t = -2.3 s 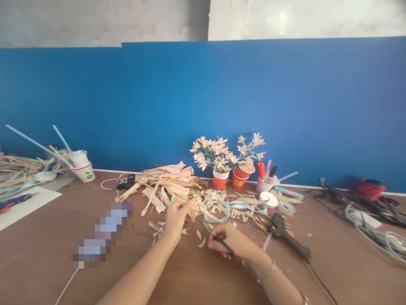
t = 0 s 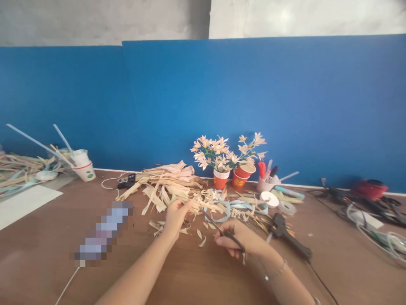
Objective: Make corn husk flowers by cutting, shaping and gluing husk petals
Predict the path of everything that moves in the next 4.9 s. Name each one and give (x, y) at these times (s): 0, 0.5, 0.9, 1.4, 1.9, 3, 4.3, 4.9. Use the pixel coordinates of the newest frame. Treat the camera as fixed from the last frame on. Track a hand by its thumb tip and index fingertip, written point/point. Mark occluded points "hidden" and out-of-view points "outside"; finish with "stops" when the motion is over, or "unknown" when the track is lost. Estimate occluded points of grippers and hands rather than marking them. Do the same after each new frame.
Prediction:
black scissors: (223, 233) (224, 234) (222, 237) (222, 237) (223, 238) (224, 222) (227, 243) (227, 243)
pale corn husk strip: (192, 204) (196, 204) (201, 215) (202, 217) (204, 217) (157, 194) (213, 222) (213, 220)
left hand: (194, 200)/(192, 204) (196, 201)/(195, 208) (201, 209)/(196, 214) (204, 210)/(202, 218) (204, 209)/(201, 217) (165, 194)/(154, 182) (207, 222)/(214, 223) (208, 222)/(211, 226)
right hand: (217, 242)/(218, 244) (216, 244)/(220, 248) (218, 247)/(221, 252) (218, 248)/(222, 253) (222, 250)/(220, 250) (226, 235)/(225, 221) (213, 222)/(218, 231) (214, 222)/(216, 225)

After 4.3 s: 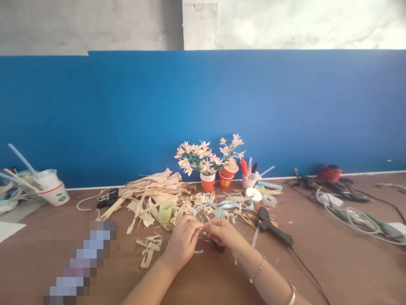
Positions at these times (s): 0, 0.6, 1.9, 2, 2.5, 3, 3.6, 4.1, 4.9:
left hand: (197, 229)/(204, 229) (198, 228)/(201, 232) (196, 228)/(198, 234) (196, 227)/(198, 233) (194, 224)/(195, 229) (197, 227)/(200, 232) (192, 225)/(194, 230) (196, 225)/(198, 231) (189, 229)/(191, 231)
right hand: (203, 227)/(208, 236) (204, 227)/(206, 230) (206, 229)/(206, 232) (206, 229)/(205, 233) (210, 222)/(208, 223) (206, 226)/(206, 232) (206, 223)/(205, 232) (206, 224)/(203, 228) (210, 230)/(208, 235)

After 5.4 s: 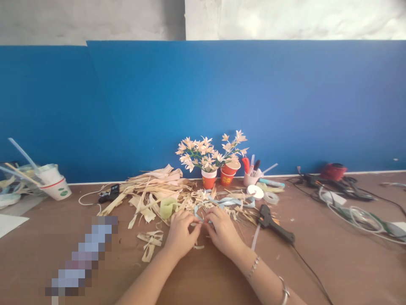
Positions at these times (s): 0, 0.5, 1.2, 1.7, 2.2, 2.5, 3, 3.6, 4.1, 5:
pale corn husk strip: (203, 222) (202, 220) (202, 221) (203, 220) (189, 216) (182, 210) (186, 211) (200, 226) (202, 225) (201, 219)
small corn husk petal: (195, 240) (195, 240) (195, 240) (195, 240) (195, 240) (195, 240) (196, 239) (202, 230) hidden hidden
left hand: (198, 224)/(201, 226) (198, 222)/(199, 227) (197, 223)/(198, 230) (193, 218)/(195, 223) (184, 214)/(186, 220) (181, 209)/(182, 219) (186, 210)/(187, 219) (196, 226)/(198, 230) (198, 227)/(200, 231) (197, 222)/(198, 227)
right hand: (208, 221)/(205, 224) (205, 221)/(205, 226) (207, 224)/(206, 229) (212, 216)/(207, 215) (208, 219)/(205, 223) (201, 225)/(195, 228) (200, 237)/(198, 240) (209, 229)/(204, 228) (207, 228)/(204, 232) (206, 222)/(204, 225)

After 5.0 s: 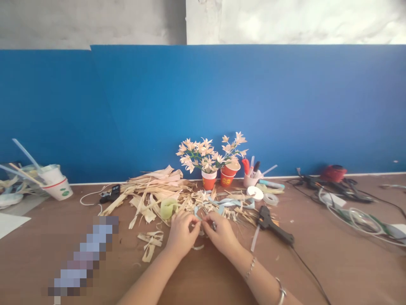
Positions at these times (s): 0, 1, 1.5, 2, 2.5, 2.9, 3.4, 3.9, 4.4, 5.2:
pale corn husk strip: (201, 220) (182, 210) (199, 225) (198, 226) (198, 227) (195, 223) (198, 225) (179, 228) (185, 228) (195, 227)
left hand: (197, 223)/(198, 227) (182, 211)/(185, 213) (192, 226)/(201, 225) (193, 227)/(196, 231) (192, 228)/(194, 233) (190, 221)/(191, 226) (190, 225)/(192, 230) (175, 230)/(178, 231) (181, 229)/(182, 233) (192, 227)/(192, 233)
right hand: (206, 222)/(204, 226) (195, 244)/(196, 243) (204, 232)/(201, 235) (201, 228)/(199, 229) (202, 229)/(202, 234) (205, 224)/(200, 218) (203, 226)/(202, 231) (204, 224)/(198, 223) (202, 227)/(195, 227) (200, 224)/(198, 230)

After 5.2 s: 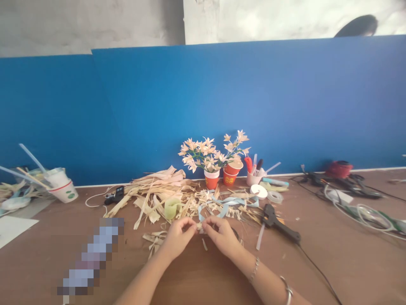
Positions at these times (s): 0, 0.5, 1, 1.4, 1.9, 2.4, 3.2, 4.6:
black scissors: (235, 234) (235, 234) (235, 234) (235, 234) (235, 234) hidden hidden (215, 223)
pale corn husk strip: (199, 226) (200, 226) (201, 226) (201, 226) (202, 225) (199, 222) (204, 226) (189, 214)
left hand: (196, 226)/(197, 233) (197, 228)/(199, 229) (198, 228)/(198, 233) (196, 228)/(198, 233) (198, 227)/(197, 233) (196, 221)/(196, 228) (200, 228)/(204, 231) (191, 214)/(189, 216)
right hand: (204, 224)/(202, 230) (205, 227)/(202, 230) (202, 228)/(203, 231) (203, 227)/(201, 233) (207, 226)/(207, 232) (207, 221)/(204, 217) (209, 226)/(208, 232) (211, 231)/(214, 228)

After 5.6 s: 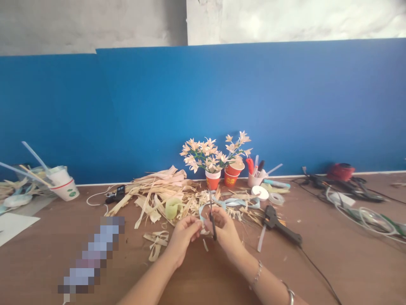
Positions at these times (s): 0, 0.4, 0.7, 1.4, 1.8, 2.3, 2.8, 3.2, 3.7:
black scissors: (213, 219) (205, 232) (205, 233) (205, 232) (206, 233) (208, 235) (212, 227) (213, 230) (213, 222)
pale corn husk strip: (203, 225) (195, 220) (195, 220) (195, 219) (196, 223) (197, 226) (202, 230) (206, 230) (202, 226)
left hand: (202, 222)/(199, 228) (195, 216)/(195, 220) (195, 216)/(193, 221) (195, 217)/(194, 220) (196, 220)/(192, 223) (196, 223)/(192, 225) (205, 231)/(200, 231) (210, 232)/(205, 235) (201, 220)/(200, 225)
right hand: (203, 222)/(208, 215) (196, 238)/(201, 233) (196, 241)/(201, 235) (198, 240)/(202, 234) (201, 242)/(204, 237) (202, 247)/(207, 242) (202, 232)/(206, 221) (205, 230)/(207, 222) (202, 225)/(207, 221)

